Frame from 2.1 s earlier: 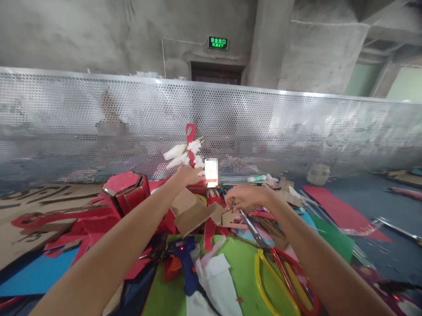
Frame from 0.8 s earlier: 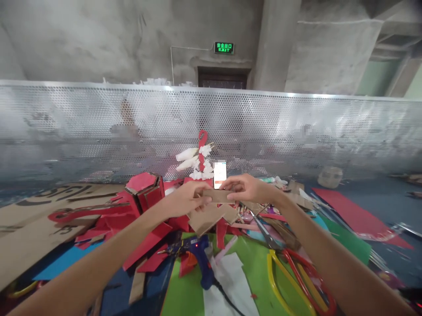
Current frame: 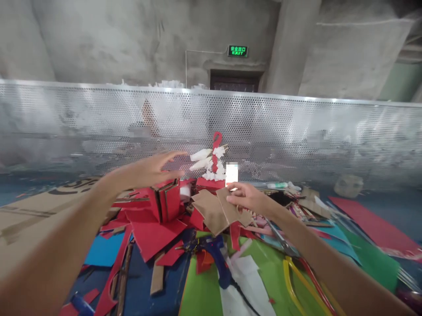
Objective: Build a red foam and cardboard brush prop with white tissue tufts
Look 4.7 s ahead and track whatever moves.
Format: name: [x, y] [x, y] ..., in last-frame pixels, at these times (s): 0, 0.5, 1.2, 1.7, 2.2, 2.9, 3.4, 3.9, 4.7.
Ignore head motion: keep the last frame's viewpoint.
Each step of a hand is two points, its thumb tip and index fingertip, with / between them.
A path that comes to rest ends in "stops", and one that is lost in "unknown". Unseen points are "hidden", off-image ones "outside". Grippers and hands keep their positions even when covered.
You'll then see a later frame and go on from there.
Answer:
small brown cardboard piece: [228, 205] [224, 218] [223, 216] hidden hidden hidden hidden hidden [222, 197]
red hexagonal foam and cardboard box: [165, 200] [169, 195] hidden hidden [165, 179] [161, 177] [152, 175] [155, 174] [185, 166]
red foam sheet offcut: [155, 233] [155, 233] [155, 233] [155, 233] [147, 215] [147, 224] [166, 237] stops
left hand: [184, 175]/[188, 156] [168, 190]/[179, 169] unknown
right hand: [226, 200]/[226, 197] [223, 214]/[220, 202] [225, 211]/[217, 199] [183, 224]/[182, 227] [164, 239]/[172, 234] [170, 227]/[169, 219] [170, 203]/[184, 204] [181, 204]/[185, 209] [219, 184]/[212, 179]

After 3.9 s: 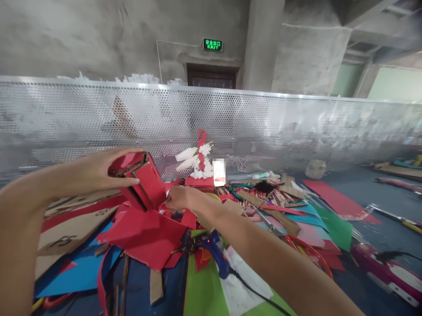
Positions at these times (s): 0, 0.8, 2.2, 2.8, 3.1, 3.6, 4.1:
small brown cardboard piece: hidden [214, 194] [209, 187] [204, 184] stops
red hexagonal foam and cardboard box: [140, 181] [174, 169] [194, 185] [191, 183] stops
left hand: [141, 176]/[142, 150] [179, 179]/[178, 148] [196, 202]/[203, 182] [191, 200]/[206, 181] [191, 202]/[209, 184] [188, 202]/[208, 188] [189, 201]/[206, 186]
right hand: [171, 207]/[176, 212] [209, 182]/[202, 178] [209, 177]/[209, 171] [208, 176]/[207, 170] [208, 177]/[207, 171] [208, 181]/[207, 173] [205, 181]/[207, 174]

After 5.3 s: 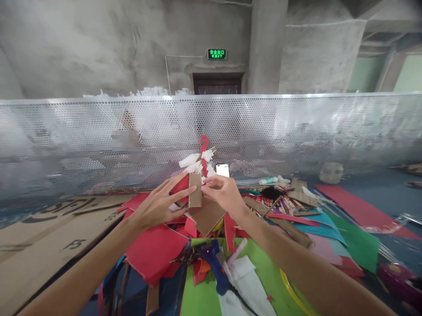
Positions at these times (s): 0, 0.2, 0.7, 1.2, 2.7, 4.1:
small brown cardboard piece: [195, 190] [195, 191] [194, 192] [182, 182] [190, 187] [200, 200]
red hexagonal foam and cardboard box: [180, 189] [180, 189] [179, 190] [167, 182] [175, 190] [185, 198]
large brown cardboard scrap: [207, 217] [207, 217] [207, 217] [205, 219] [142, 273] [142, 273]
thin pen: hidden hidden hidden hidden [242, 219] [212, 183]
left hand: [186, 205]/[197, 189] [185, 205]/[196, 189] [184, 206]/[196, 191] [173, 197]/[182, 181] [180, 202]/[190, 187] [187, 211]/[202, 201]
right hand: [201, 188]/[202, 184] [201, 189]/[201, 185] [200, 192]/[201, 187] [226, 228]/[208, 209] [253, 230]/[251, 225] [212, 187]/[203, 185]

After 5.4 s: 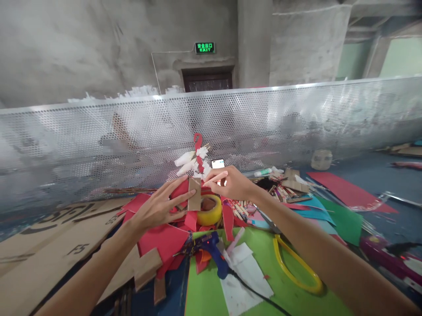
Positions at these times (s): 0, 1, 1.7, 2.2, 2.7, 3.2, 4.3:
small brown cardboard piece: [194, 194] [188, 186] [187, 187] [195, 197] [194, 196] [203, 194] [198, 200]
red hexagonal foam and cardboard box: [181, 193] [173, 190] [172, 190] [180, 196] [178, 197] [167, 202] [161, 204]
thin pen: [211, 181] [203, 198] [222, 183] hidden hidden hidden hidden
left hand: [184, 207]/[195, 192] [181, 201]/[189, 184] [179, 201]/[188, 186] [183, 210]/[198, 196] [183, 211]/[195, 194] [167, 193]/[169, 177] [186, 193]/[189, 187]
right hand: [210, 184]/[205, 187] [202, 199]/[192, 199] [227, 187]/[220, 190] [202, 186]/[203, 189] [194, 197]/[198, 192] [202, 194]/[202, 192] [201, 204]/[200, 198]

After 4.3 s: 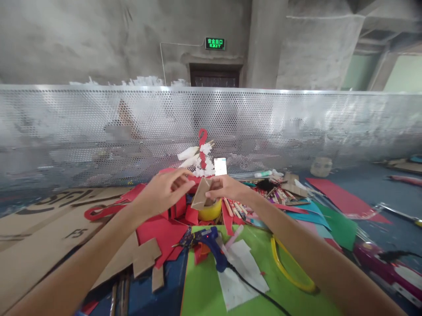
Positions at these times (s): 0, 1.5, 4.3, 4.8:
small brown cardboard piece: [202, 194] [190, 189] [192, 184] [193, 185]
yellow-handled scissors: [287, 262] [227, 205] hidden hidden
right hand: [205, 198]/[203, 192] [219, 209]/[219, 198] unknown

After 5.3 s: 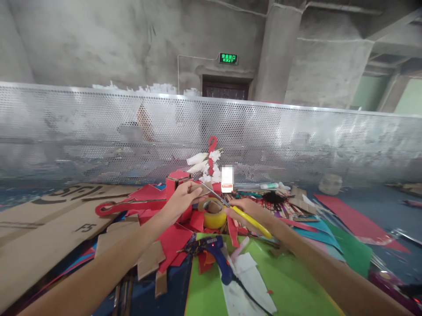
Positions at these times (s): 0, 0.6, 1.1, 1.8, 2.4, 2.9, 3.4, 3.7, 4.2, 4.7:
small brown cardboard piece: [201, 190] [209, 200] [213, 208] [222, 211] [225, 209] [226, 200] stops
red hexagonal foam and cardboard box: [177, 189] [177, 189] [177, 189] [177, 189] [177, 189] [202, 198] [207, 198] [207, 198] [212, 195] [211, 196]
yellow-handled scissors: [241, 212] [247, 207] [264, 250] [270, 254] stops
left hand: [206, 189]/[201, 189] [215, 200]/[211, 198] [213, 203]/[217, 198] [169, 182]/[172, 159] [167, 197]/[170, 200] [173, 193]/[178, 193] [177, 193]/[186, 192] stops
right hand: [227, 212]/[232, 218] [232, 202]/[240, 210] [248, 227]/[252, 218] [223, 213]/[224, 213] [224, 208]/[227, 207] [226, 202]/[229, 198] [224, 204]/[231, 197] stops

